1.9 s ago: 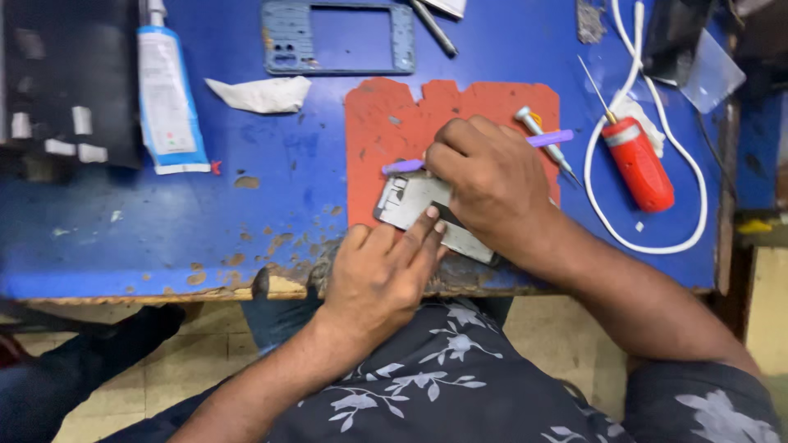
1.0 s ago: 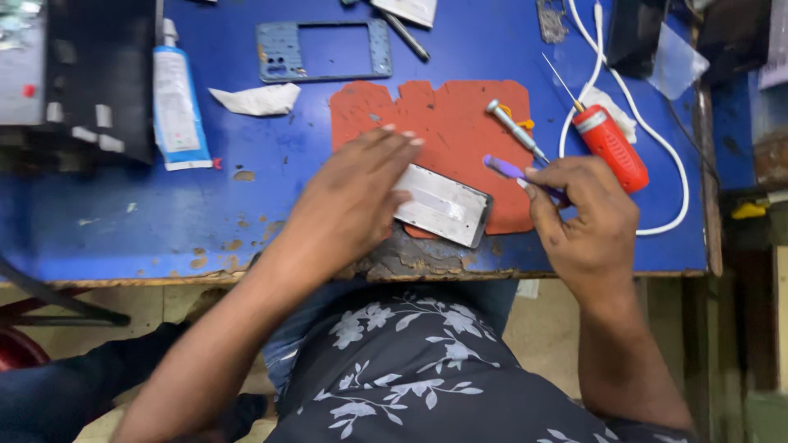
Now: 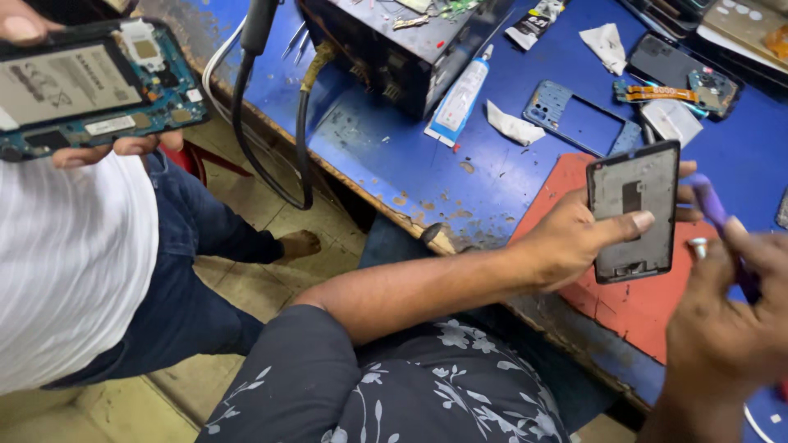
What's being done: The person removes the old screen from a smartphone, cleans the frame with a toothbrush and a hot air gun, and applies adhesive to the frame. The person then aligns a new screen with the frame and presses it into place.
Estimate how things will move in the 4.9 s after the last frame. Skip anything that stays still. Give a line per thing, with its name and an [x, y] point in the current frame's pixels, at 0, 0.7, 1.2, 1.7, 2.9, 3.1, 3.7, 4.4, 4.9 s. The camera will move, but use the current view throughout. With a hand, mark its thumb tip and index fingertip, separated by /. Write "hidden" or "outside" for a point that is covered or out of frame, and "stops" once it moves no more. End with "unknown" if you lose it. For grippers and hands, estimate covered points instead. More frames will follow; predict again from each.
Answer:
smartphone frame with grey metal plate: [633, 212] [592, 169] [587, 211] [615, 232] [615, 223] stops
purple toothbrush: [735, 252] [725, 276] outside outside stops
small metal scraper blade: [678, 316] [678, 316] [678, 316] hidden [618, 207] [616, 207] [615, 207] [606, 215] [608, 213]
left hand: [645, 220]/[667, 184] [613, 183]/[618, 116] [622, 169]/[630, 141] [671, 208]/[677, 177] [650, 200]/[661, 167] stops
right hand: [713, 265]/[721, 245] [672, 272]/[688, 254] [787, 299]/outside [695, 327]/[712, 328] [659, 209]/[666, 200] [655, 208]/[663, 201] [654, 209]/[665, 200] [647, 216]/[657, 207] [649, 215]/[659, 207]

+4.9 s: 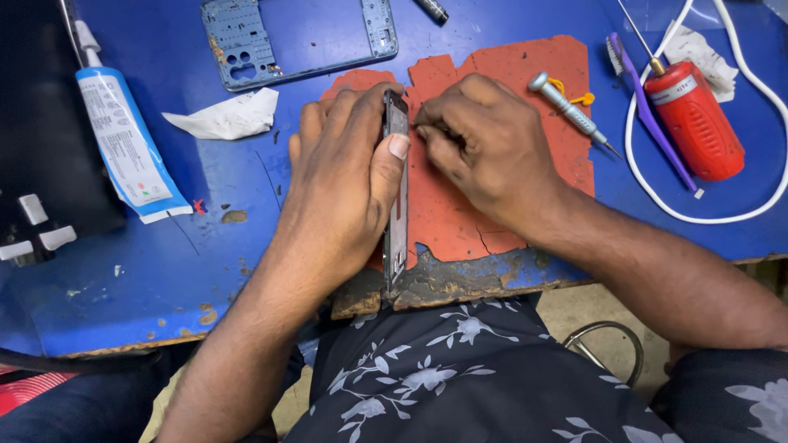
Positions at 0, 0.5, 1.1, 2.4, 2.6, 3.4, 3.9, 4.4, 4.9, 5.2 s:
small metal scraper blade: [414, 126] [414, 128] [413, 141] [412, 159] [408, 185] [406, 204] [406, 234] [403, 254] [402, 270] [402, 210]
left hand: [402, 140]/[392, 91] [404, 142]/[392, 90] [401, 142]/[390, 89] [397, 140]/[386, 90] [395, 139]/[380, 92] [391, 136]/[377, 92] [390, 139]/[374, 95] [389, 135]/[368, 96] [385, 136]/[366, 101] [391, 135]/[374, 93]
right hand: [428, 135]/[428, 121] [429, 139]/[429, 127] [425, 150]/[425, 136] [423, 168]/[426, 153] [418, 194]/[419, 175] [416, 213]/[417, 197] [418, 246]/[412, 226] [415, 266]/[409, 247] [416, 279]/[414, 265] [434, 164]/[429, 154]

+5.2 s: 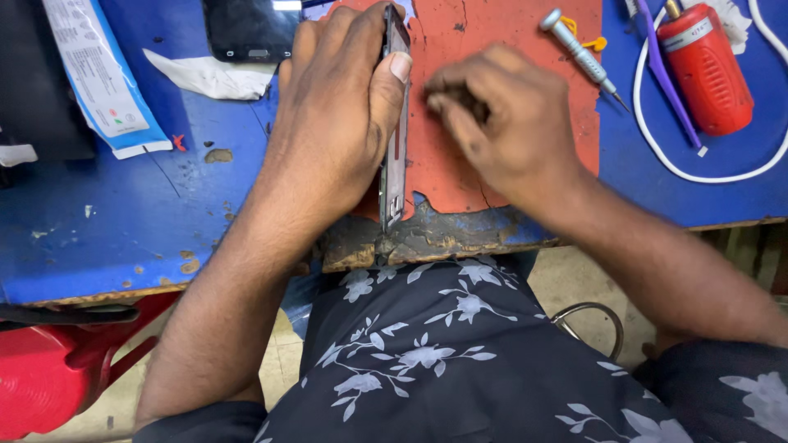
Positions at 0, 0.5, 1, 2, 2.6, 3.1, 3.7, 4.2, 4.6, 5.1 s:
small metal scraper blade: [408, 153] [414, 35] [416, 45] [414, 74] [412, 92] [411, 118] [405, 176] [404, 195] [405, 142] [407, 169]
left hand: [404, 61]/[387, 9] [404, 59]/outside [406, 60]/outside [403, 60]/[386, 2] [397, 56]/[383, 4] [399, 57]/[381, 3] [394, 59]/[379, 7] [393, 52]/[375, 6] [389, 55]/[379, 1] [395, 59]/[378, 3]
right hand: [447, 103]/[443, 90] [445, 44]/[438, 36] [440, 54]/[438, 42] [429, 86]/[430, 70] [423, 104]/[427, 89] [420, 135]/[422, 118] [416, 191]/[412, 167] [418, 206]/[412, 189] [421, 153]/[417, 136] [418, 175]/[419, 163]

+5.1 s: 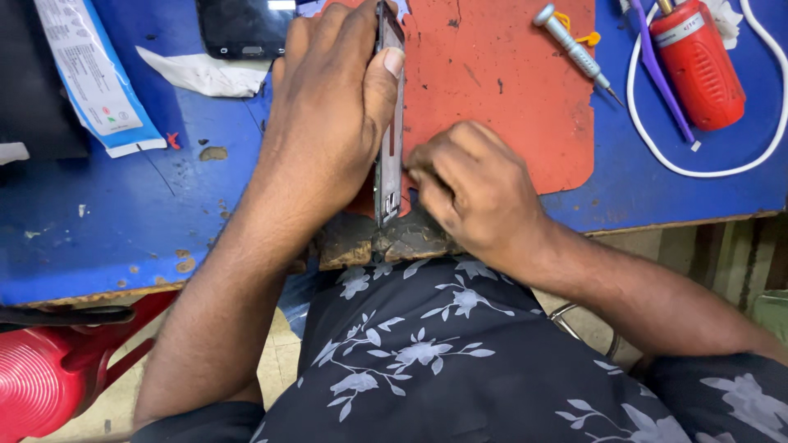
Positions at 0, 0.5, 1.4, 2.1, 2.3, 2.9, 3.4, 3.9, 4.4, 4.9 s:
smartphone frame with grey metal plate: [390, 116] [392, 116] [310, 43] [379, 119] [347, 119] [366, 134] [309, 144] [337, 148] [282, 142] [296, 156]
purple toothbrush: [654, 64] [654, 64] [654, 64] [516, 107] [464, 90] [512, 141] [621, 120] [582, 141] [585, 116] [572, 77]
small metal scraper blade: [408, 171] [406, 210] [454, 174] stops
left hand: [395, 59]/[378, 2] [394, 57]/[376, 10] [300, 56]/outside [358, 121]/[340, 33] [331, 123]/[307, 36] [332, 141]/[307, 66] [258, 152]/[216, 77] [292, 152]/[258, 79] [238, 145]/[196, 68] [258, 160]/[212, 87]
right hand: [418, 176]/[419, 164] [418, 219]/[415, 202] [617, 83]/[612, 77] [514, 108]/[526, 86] [471, 111]/[470, 93] [500, 132]/[510, 118] [613, 119]/[631, 119] [558, 141]/[572, 128] [573, 113]/[579, 100] [458, 186]/[468, 175]

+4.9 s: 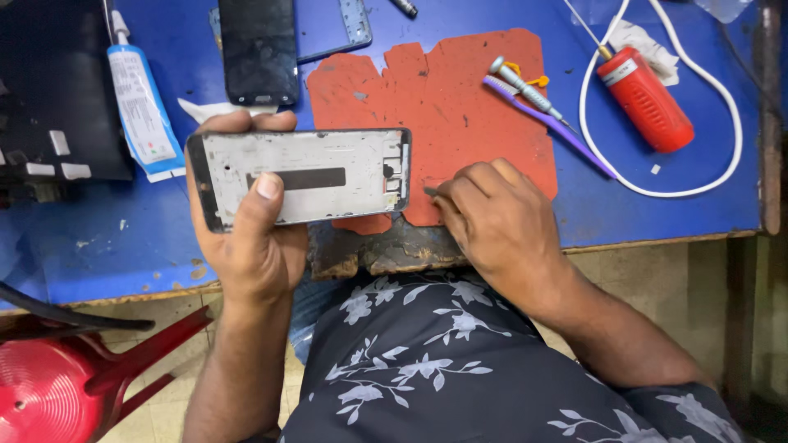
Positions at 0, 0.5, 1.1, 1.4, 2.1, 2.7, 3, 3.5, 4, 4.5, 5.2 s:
smartphone frame with grey metal plate: [300, 178] [394, 205] [424, 185] [423, 179] [415, 175] [399, 175] [420, 171] [423, 166] [423, 167] [423, 168] [449, 167]
small metal scraper blade: [433, 192] [454, 171] [482, 144] [496, 129] hidden hidden [362, 155] [366, 159] [368, 164] [369, 170] [437, 146]
left hand: [271, 181]/[240, 130] [427, 271]/[351, 220] [371, 180]/[354, 140] [393, 210]/[352, 131] [357, 207]/[330, 162] [289, 214]/[300, 169] [376, 217]/[332, 142] [378, 215]/[321, 131] [378, 214]/[318, 130] [377, 216]/[318, 132] [428, 191]/[430, 148]
right hand: [438, 207]/[445, 197] [474, 164]/[464, 164] [504, 89]/[514, 84] [509, 138]/[521, 118] [443, 154]/[442, 141] [397, 167]/[393, 161] [383, 158]/[376, 145] [383, 166]/[376, 153] [386, 169]/[381, 159] [385, 175]/[381, 163] [571, 115]/[581, 116]

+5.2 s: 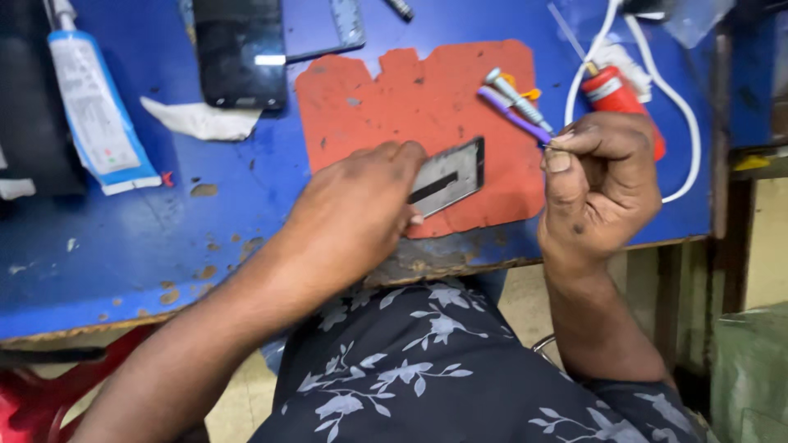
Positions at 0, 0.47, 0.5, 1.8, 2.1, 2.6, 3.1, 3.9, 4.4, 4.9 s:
smartphone frame with grey metal plate: [431, 187] [303, 154] [311, 160] [310, 174] [307, 163] [321, 191] [323, 197] stops
small metal scraper blade: [425, 169] [469, 153] [464, 154] [370, 154] [369, 154] [367, 153] [366, 159] [370, 189] [372, 205] [375, 195]
left hand: [410, 212]/[414, 167] [340, 179]/[308, 111] [345, 181]/[297, 104] [357, 219]/[358, 179] [353, 214]/[354, 170] [371, 220]/[360, 174] [361, 224]/[368, 177] [369, 219]/[365, 170] [360, 215]/[367, 173] [364, 215]/[364, 163]
right hand: [562, 149]/[571, 151] [484, 162]/[485, 143] [478, 163]/[479, 143] [382, 161]/[381, 148] [382, 168]/[376, 148] [379, 159]/[378, 146] [381, 167]/[379, 152] [384, 199]/[381, 181] [386, 210]/[382, 193] [385, 205]/[384, 188]

